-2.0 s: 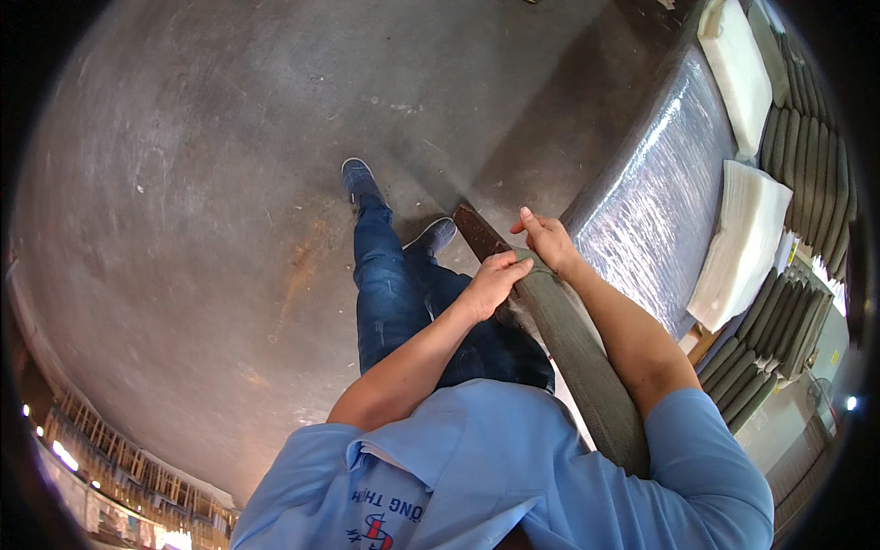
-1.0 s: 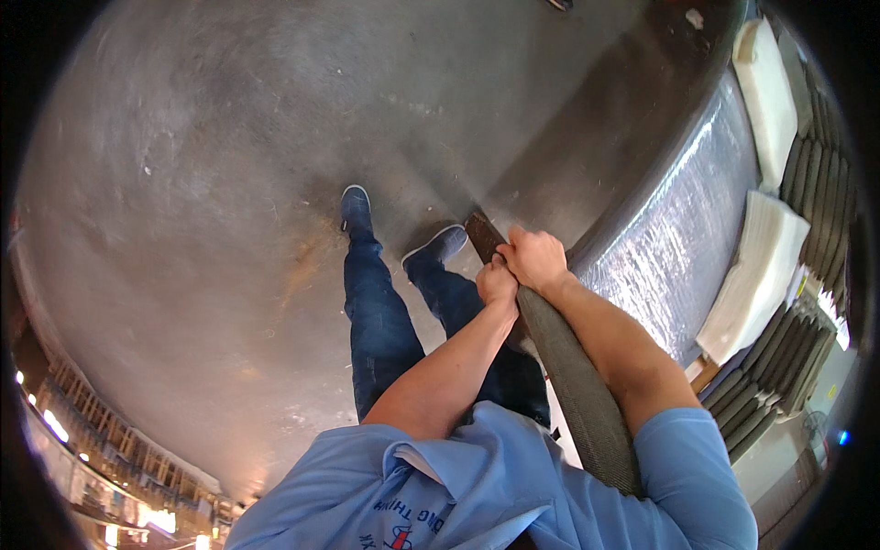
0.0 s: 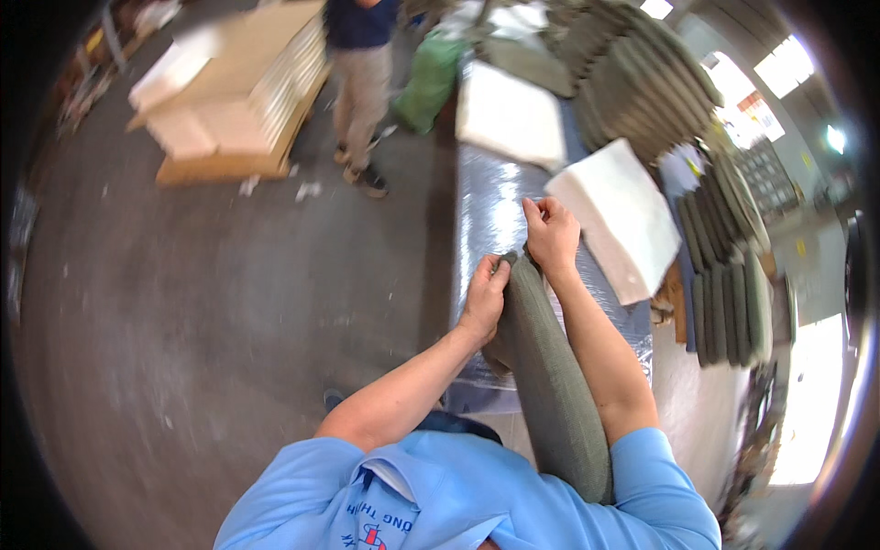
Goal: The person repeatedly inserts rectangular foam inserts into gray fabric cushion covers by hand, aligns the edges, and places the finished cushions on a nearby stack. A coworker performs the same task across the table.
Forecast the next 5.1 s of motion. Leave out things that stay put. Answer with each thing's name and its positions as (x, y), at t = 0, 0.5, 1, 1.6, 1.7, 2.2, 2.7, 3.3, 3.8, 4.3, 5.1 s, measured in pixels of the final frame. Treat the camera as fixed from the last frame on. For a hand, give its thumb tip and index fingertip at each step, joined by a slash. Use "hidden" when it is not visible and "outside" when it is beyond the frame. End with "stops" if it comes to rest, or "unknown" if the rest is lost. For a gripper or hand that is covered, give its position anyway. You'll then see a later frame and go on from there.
gray-green fabric-covered cushion: (545, 368) (555, 364) (587, 361) (599, 352) (601, 356) (588, 354) (596, 299) (545, 259) (588, 288) (572, 346) (574, 315)
left hand: (498, 262)/(507, 264) (571, 255)/(568, 257) (583, 252)/(577, 279) (604, 242)/(590, 260) (606, 251)/(593, 268) (609, 260)/(606, 263) (524, 176)/(524, 183) (476, 182)/(464, 178) (577, 256)/(589, 264) (576, 317)/(582, 315) (565, 320)/(567, 277)
right hand: (521, 202)/(530, 215) (618, 253)/(583, 248) (625, 240)/(622, 273) (634, 293)/(622, 285) (622, 301)/(610, 282) (614, 269)/(600, 248) (645, 379)/(647, 345) (577, 344)/(599, 303) (593, 335)/(602, 299) (604, 360)/(588, 333) (624, 315)/(612, 298)

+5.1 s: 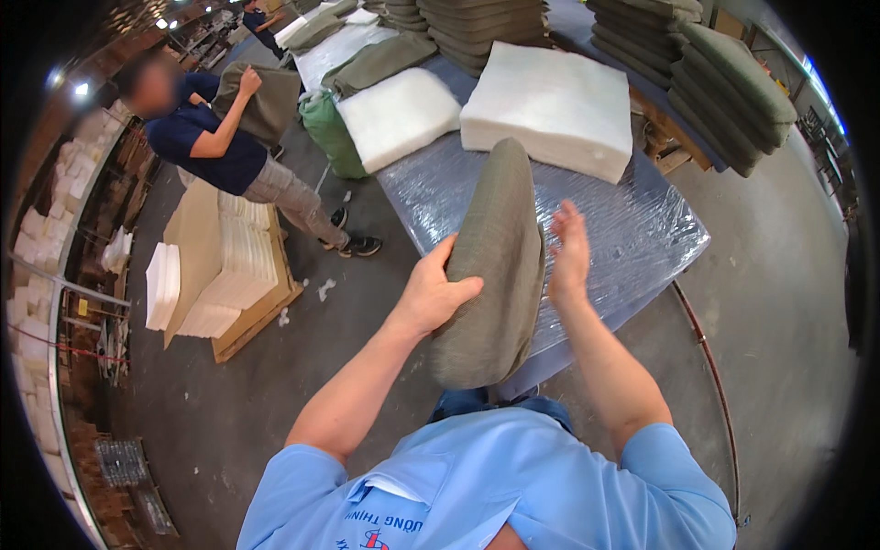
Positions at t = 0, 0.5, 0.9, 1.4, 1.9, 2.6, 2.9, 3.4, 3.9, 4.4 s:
gray-green fabric-covered cushion: (495, 268) (526, 336) (523, 380) (514, 381) (519, 383) (518, 370) (517, 359) (517, 357) (510, 313) (516, 303)
left hand: (479, 284)/(469, 238) (467, 403)/(505, 361) (490, 300)/(485, 283) (498, 292)/(493, 293) (497, 292)/(493, 293) (492, 305)/(488, 303) (495, 302)/(489, 300) (484, 304)/(470, 312) (415, 329)/(423, 333) (410, 313)/(421, 311)
right hand: (575, 215)/(562, 204) (638, 321)/(621, 324) (543, 283)/(542, 277) (506, 290)/(514, 289) (504, 300)/(519, 301) (508, 308)/(530, 309) (507, 305)/(527, 304) (526, 303)/(541, 298) (636, 278)/(616, 295) (635, 259)/(590, 274)

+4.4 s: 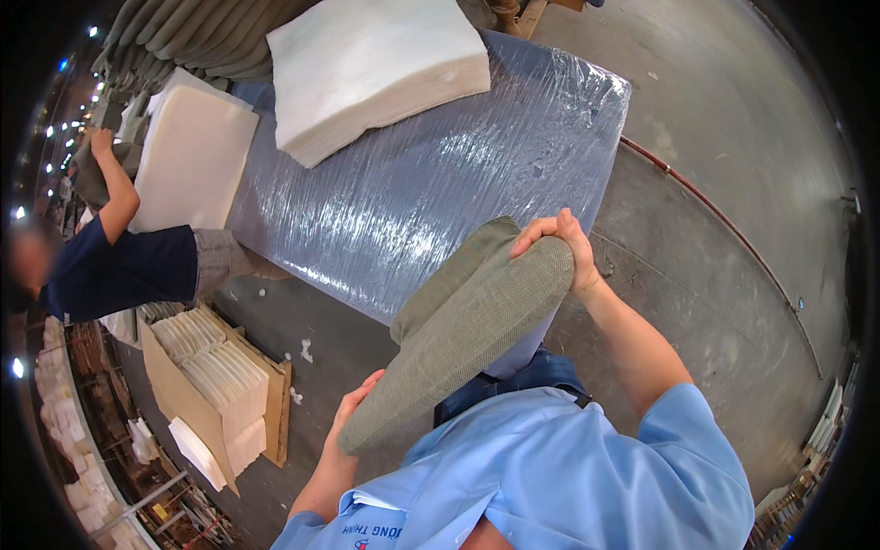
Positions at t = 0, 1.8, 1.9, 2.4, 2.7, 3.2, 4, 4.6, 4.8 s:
gray-green fabric-covered cushion: (461, 327) (468, 361) (466, 360) (500, 336) (516, 336) (521, 333) (550, 329) (507, 339) (496, 340)
left hand: (375, 386)/(384, 370) (528, 304)/(515, 275) (527, 304)/(516, 279) (542, 343)/(518, 272) (555, 358)/(534, 295) (550, 358)/(530, 293) (563, 405)/(555, 308) (531, 280)/(525, 266) (522, 268)/(519, 257)
right hand: (568, 207)/(522, 251) (542, 302)/(527, 258) (543, 294)/(527, 260) (604, 280)/(544, 254) (597, 301)/(549, 282) (573, 339)/(560, 290) (643, 302)/(573, 273) (588, 283)/(554, 269) (567, 278)/(538, 265)

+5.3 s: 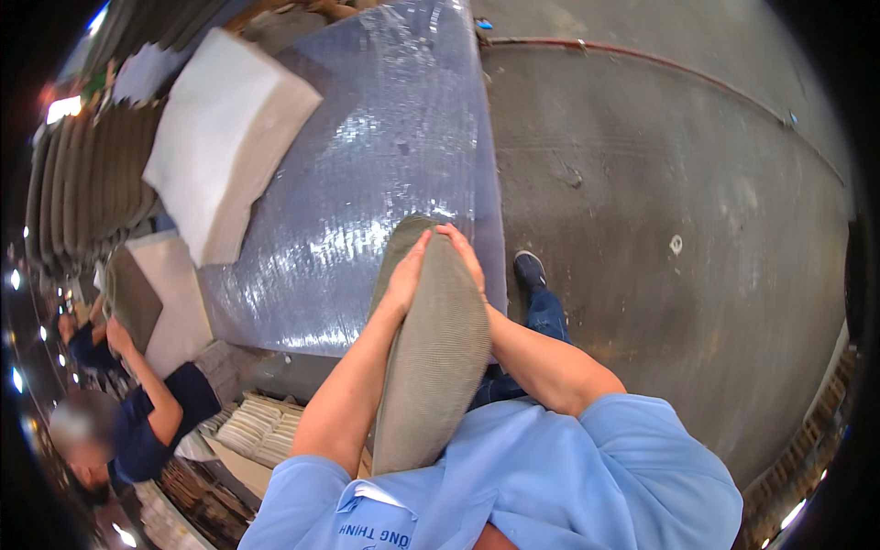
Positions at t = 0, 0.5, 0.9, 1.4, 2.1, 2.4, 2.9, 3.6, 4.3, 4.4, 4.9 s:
gray-green fabric-covered cushion: (433, 351) (475, 364) (498, 373) (510, 380) (527, 379) (523, 385) (524, 385) (518, 379) (383, 385) (354, 377) (328, 362)
left hand: (424, 249)/(432, 233) (413, 308)/(392, 297) (436, 337)/(416, 326) (423, 333)/(415, 331) (433, 330)/(427, 330) (438, 347)/(431, 350) (436, 347)/(420, 346) (431, 388)/(446, 393) (332, 461)/(329, 442) (302, 449)/(296, 430) (238, 350)/(236, 315)
right hand: (458, 243)/(443, 230) (476, 266)/(486, 253) (489, 307)/(492, 294) (454, 325)/(430, 301) (445, 328)/(452, 307) (446, 332)/(454, 307) (447, 326)/(452, 304) (490, 282)/(510, 240) (418, 228)/(405, 266) (408, 197)/(388, 238) (381, 428)/(342, 373)

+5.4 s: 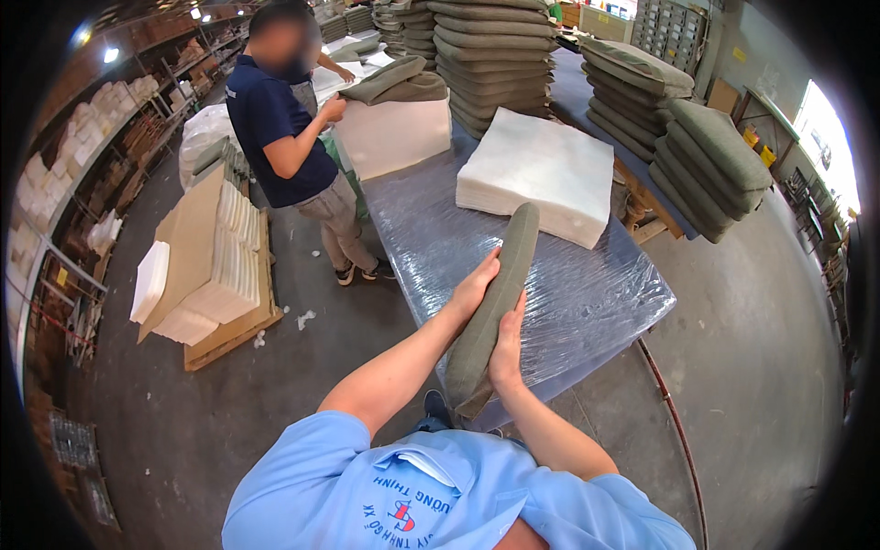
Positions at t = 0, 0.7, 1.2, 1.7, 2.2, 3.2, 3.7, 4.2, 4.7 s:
gray-green fabric-covered cushion: (495, 309) (498, 322) (499, 297) (500, 314) (505, 344) (479, 307) (476, 298) (473, 280) (460, 266)
left hand: (495, 258)/(502, 247) (485, 306)/(491, 297) (528, 195)/(543, 207) (505, 241)/(512, 236) (493, 292)/(498, 285) (452, 246)/(459, 229) (471, 249)/(482, 250) (500, 179)/(516, 190) (508, 169)/(513, 185)
right hand: (521, 307)/(523, 286) (529, 321)/(518, 309) (563, 212)/(553, 207) (549, 251)/(530, 244) (527, 302)/(510, 300) (499, 258)/(503, 248) (514, 260)/(529, 257) (539, 196)/(530, 203) (529, 167)/(521, 183)

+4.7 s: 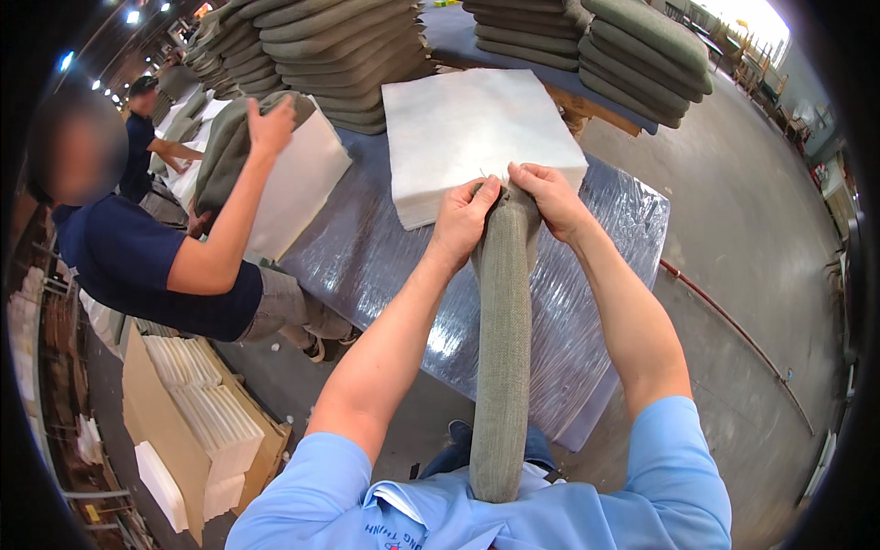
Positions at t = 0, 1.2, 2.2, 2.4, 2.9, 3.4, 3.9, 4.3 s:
gray-green fabric-covered cushion: (503, 341) (529, 346) (512, 355) (514, 349) (515, 333) (496, 342) stops
left hand: (494, 179)/(509, 197) (531, 154)/(522, 181) (509, 185)/(526, 214) (509, 186)/(524, 208) (496, 170)/(497, 184) (493, 154)/(487, 187) (467, 175)/(493, 198) (483, 179)/(501, 207)
right hand: (513, 159)/(506, 183) (553, 191)/(528, 206) (513, 150)/(522, 172) (506, 150)/(516, 169) (528, 172)/(503, 197) (516, 187)/(500, 208) (498, 144)/(508, 178) (496, 147)/(503, 172)

